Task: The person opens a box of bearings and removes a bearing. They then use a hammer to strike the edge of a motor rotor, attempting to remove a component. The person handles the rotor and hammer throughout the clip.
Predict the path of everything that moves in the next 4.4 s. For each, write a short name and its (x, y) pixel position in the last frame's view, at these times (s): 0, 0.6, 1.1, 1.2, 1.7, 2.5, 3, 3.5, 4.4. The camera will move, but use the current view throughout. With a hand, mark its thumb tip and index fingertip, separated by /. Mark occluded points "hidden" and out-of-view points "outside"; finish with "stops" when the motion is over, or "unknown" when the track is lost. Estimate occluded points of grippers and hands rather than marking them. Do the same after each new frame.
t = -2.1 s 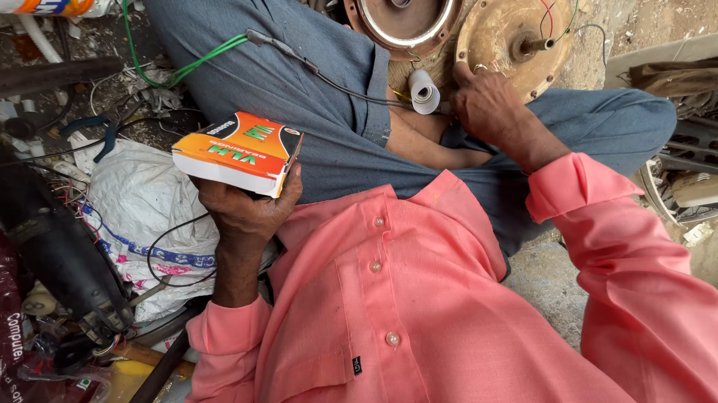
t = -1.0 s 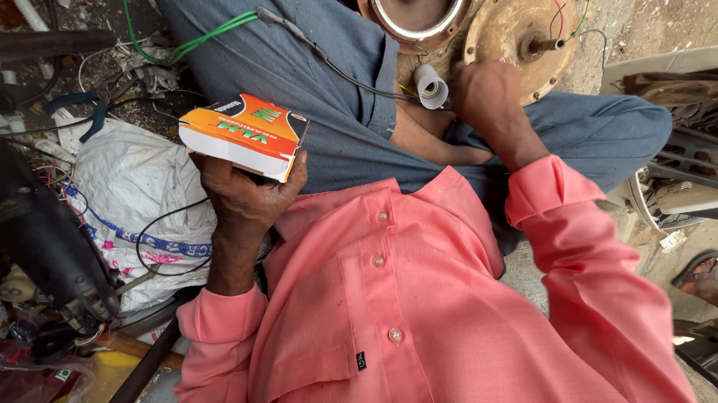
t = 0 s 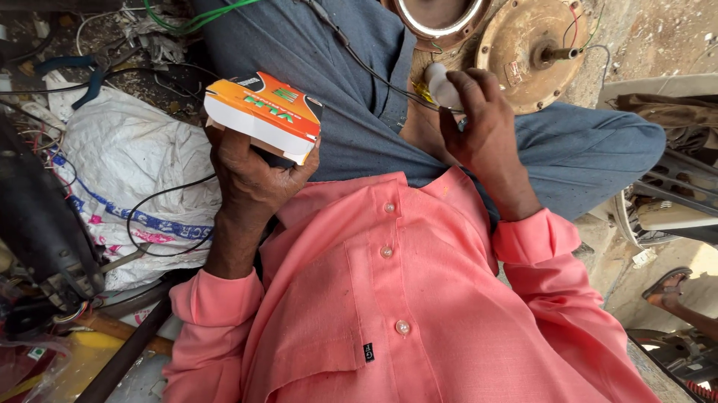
orange VLH bearings box: (264, 115) (267, 116) (278, 119) (274, 117) (279, 115) (281, 126) (269, 124) (258, 117) (303, 130)
translucent plastic bearing tube: hidden hidden hidden hidden hidden hidden (277, 140) (289, 108) (311, 44)
translucent plastic tube cap: (459, 103) (449, 99) (346, 140) (341, 136) (354, 152) (383, 189) (299, 162) hidden hidden
translucent plastic tube cap: hidden hidden hidden hidden hidden (291, 185) (283, 200) (221, 190) hidden
left hand: (312, 135)/(254, 116) (316, 137)/(252, 112) (280, 138)/(239, 94) (288, 137)/(251, 106) (297, 133)/(252, 126) (301, 200)/(285, 158) (295, 208)/(281, 169) (268, 180)/(214, 148) (328, 152)/(257, 96)
right hand: (447, 111)/(452, 74) (444, 108)/(452, 76) (308, 155)/(305, 93) (306, 149)/(301, 89) (301, 155)/(300, 91) (397, 219)/(379, 175) (306, 187)/(266, 123) (308, 162)/(250, 146) (322, 125)/(304, 112)

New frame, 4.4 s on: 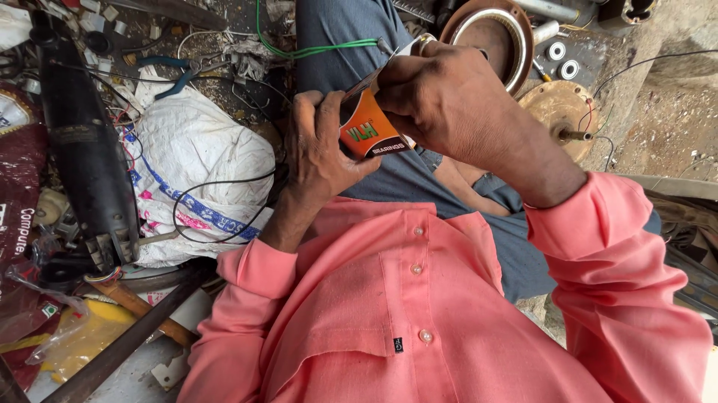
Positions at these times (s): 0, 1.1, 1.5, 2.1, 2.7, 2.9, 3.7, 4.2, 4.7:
orange VLH bearings box: (370, 125) (410, 170) (408, 171) (410, 169) (420, 166) (418, 170) (395, 164) (372, 160) (367, 139)
translucent plastic bearing tube: (402, 56) (414, 132) (412, 134) (415, 138) (421, 135) (418, 135) (469, 138) (424, 134) (376, 111)
translucent plastic tube cap: hidden (482, 117) (475, 118) (463, 123) (460, 115) (454, 113) hidden hidden hidden
translucent plastic tube cap: hidden hidden hidden (354, 163) (372, 168) (375, 172) (340, 168) (331, 180) (320, 174)
left hand: (378, 154)/(340, 92) (388, 161)/(392, 133) (388, 159)/(391, 134) (395, 161)/(391, 135) (403, 161)/(394, 126) (408, 162)/(397, 127) (380, 189)/(360, 125) (368, 199)/(342, 135) (361, 190)/(326, 130)
right hand: (392, 120)/(381, 106) (509, 112)/(497, 87) (474, 136)/(481, 100) (469, 143)/(472, 105) (458, 124)/(472, 91) (455, 130)/(467, 96) (470, 128)/(478, 127) (401, 158)/(418, 111) (390, 161)/(390, 126)

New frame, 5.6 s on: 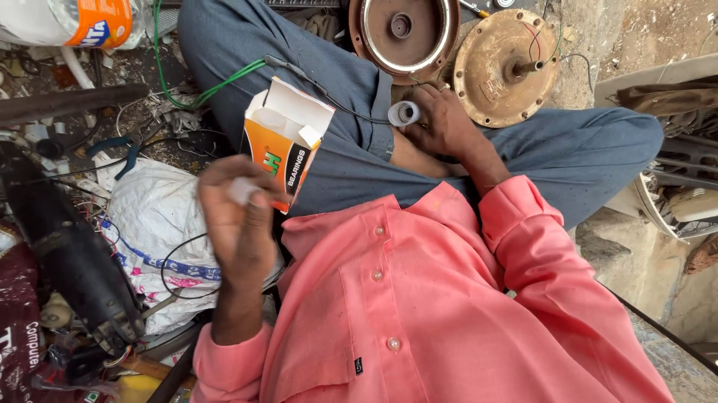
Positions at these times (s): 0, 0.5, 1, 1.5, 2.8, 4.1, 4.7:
orange VLH bearings box: (283, 143) (283, 143) (283, 143) (283, 143) (201, 145) (291, 159) (321, 154)
translucent plastic bearing tube: (406, 113) (368, 170) (371, 154) (370, 166) (312, 147) (460, 129) (448, 148)
translucent plastic tube cap: (243, 191) (338, 166) (348, 150) hidden (327, 142) (538, 103) (456, 116)
left hand: (260, 201)/(244, 170) (321, 149)/(353, 140) (333, 134)/(353, 125) (394, 177)/(364, 114) (221, 160)/(191, 157) (284, 150)/(243, 133) (289, 159)/(277, 117)
right hand: (404, 125)/(406, 96) (361, 201)/(358, 147) (356, 194)/(368, 127) (373, 204)/(370, 136) (311, 168)/(317, 127) (426, 170)/(564, 81) (434, 127)/(436, 93)

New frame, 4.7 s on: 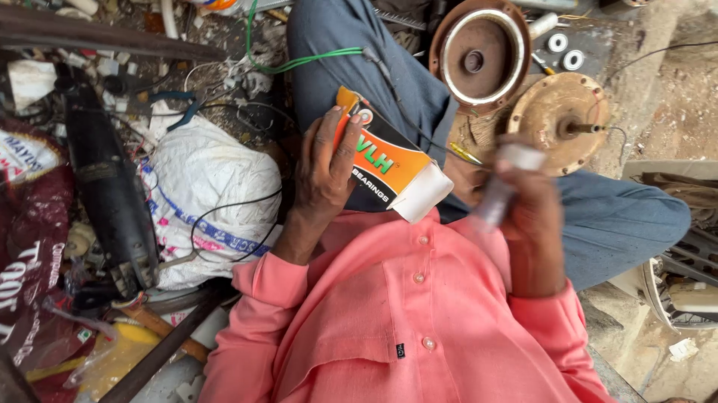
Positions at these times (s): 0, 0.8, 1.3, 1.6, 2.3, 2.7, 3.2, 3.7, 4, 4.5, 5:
orange VLH bearings box: (381, 160) (405, 171) (380, 150) (379, 147) (383, 156) (384, 155) (393, 157) (391, 159) (402, 149) (416, 153) (425, 161)
translucent plastic bearing tube: (505, 185) (443, 165) (440, 153) (434, 147) (435, 144) (438, 144) (437, 146) (437, 142) (448, 131) (446, 160) (659, 177)
translucent plastic tube cap: (519, 157) (436, 144) (439, 127) (431, 130) (433, 127) (436, 127) (435, 129) (434, 126) (445, 112) (450, 125) outside
left hand: (346, 157)/(353, 117) (371, 143)/(362, 106) (347, 136)/(315, 100) (351, 117)/(329, 89) (343, 158)/(323, 125) (323, 153)/(304, 137) (353, 136)/(346, 120) (368, 155)/(351, 119) (356, 119)/(355, 108) (391, 127)/(392, 108) (381, 136)/(398, 115)
right hand: (497, 163)/(503, 131) (431, 185)/(412, 129) (412, 147)/(421, 115) (408, 158)/(414, 114) (414, 148)/(415, 112) (423, 154)/(418, 112) (417, 151)/(418, 115) (412, 149)/(414, 116) (439, 141)/(422, 102) (443, 135)/(430, 110) outside/(682, 139)

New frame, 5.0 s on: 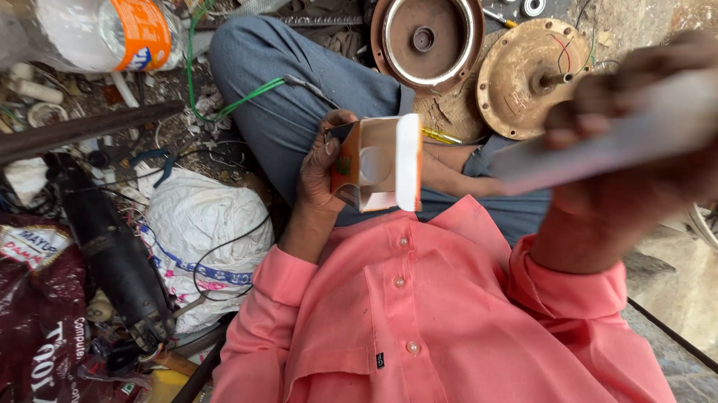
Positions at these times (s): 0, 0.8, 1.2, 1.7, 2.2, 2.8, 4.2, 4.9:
orange VLH bearings box: (376, 162) (381, 177) (372, 170) (378, 180) (390, 170) (358, 162) (328, 156) (340, 167)
translucent plastic bearing tube: (600, 137) (466, 189) (446, 176) (448, 197) (571, 167) (566, 152) (397, 160) (386, 171)
translucent plastic bearing tube: (375, 165) hidden hidden hidden (396, 178) hidden hidden hidden
translucent plastic tube cap: (690, 103) (526, 201) (500, 186) (498, 213) (674, 149) (603, 97) hidden hidden
left hand: (332, 144)/(347, 118) (353, 159)/(369, 131) (350, 150)/(363, 123) (351, 157)/(365, 125) (351, 152)/(362, 123) (310, 169)/(298, 124) (303, 153)/(293, 122) (308, 165)/(305, 127)
right hand: (675, 124)/(618, 89) (492, 219)/(496, 168) (487, 218)/(495, 143) (474, 262)/(454, 195) (597, 198)/(630, 131) (651, 111)/(573, 94) (394, 188)/(386, 140) (403, 200)/(388, 143)

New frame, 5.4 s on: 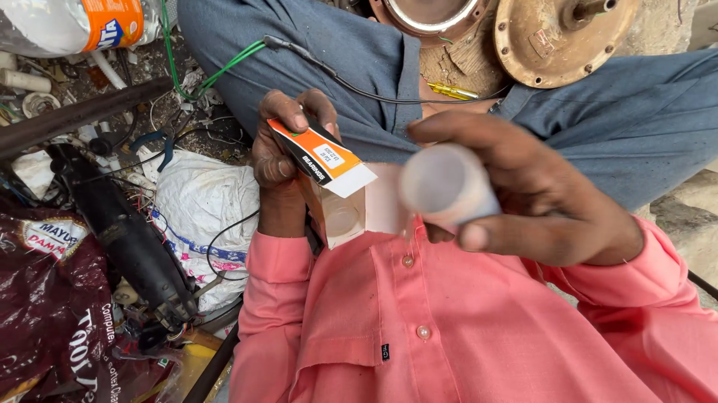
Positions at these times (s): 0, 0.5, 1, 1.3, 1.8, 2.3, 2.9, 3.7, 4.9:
orange VLH bearings box: (334, 179) (345, 173) (321, 160) (343, 150) (338, 148) (350, 137) (353, 136) (356, 133) (355, 126)
translucent plastic bearing tube: (451, 188) (445, 189) (350, 162) (361, 133) hidden hidden hidden hidden hidden
translucent plastic tube cap: (435, 179) (483, 180) (376, 167) (369, 132) hidden hidden hidden hidden hidden
left hand: (280, 168)/(296, 122) (312, 162)/(320, 116) (291, 142)/(302, 103) (288, 140)/(301, 99) (311, 132)/(313, 95) (337, 129)/(316, 101) (343, 129)/(321, 105) (345, 126)/(324, 104) (337, 114)/(321, 100)
right hand: (457, 240)/(425, 139) (418, 219)/(454, 141) (334, 203)/(353, 121) (352, 213)/(362, 100) (372, 161)/(376, 100) (399, 114)/(407, 44) (419, 100)/(406, 45) (424, 87)/(401, 54) (430, 80)/(405, 47)

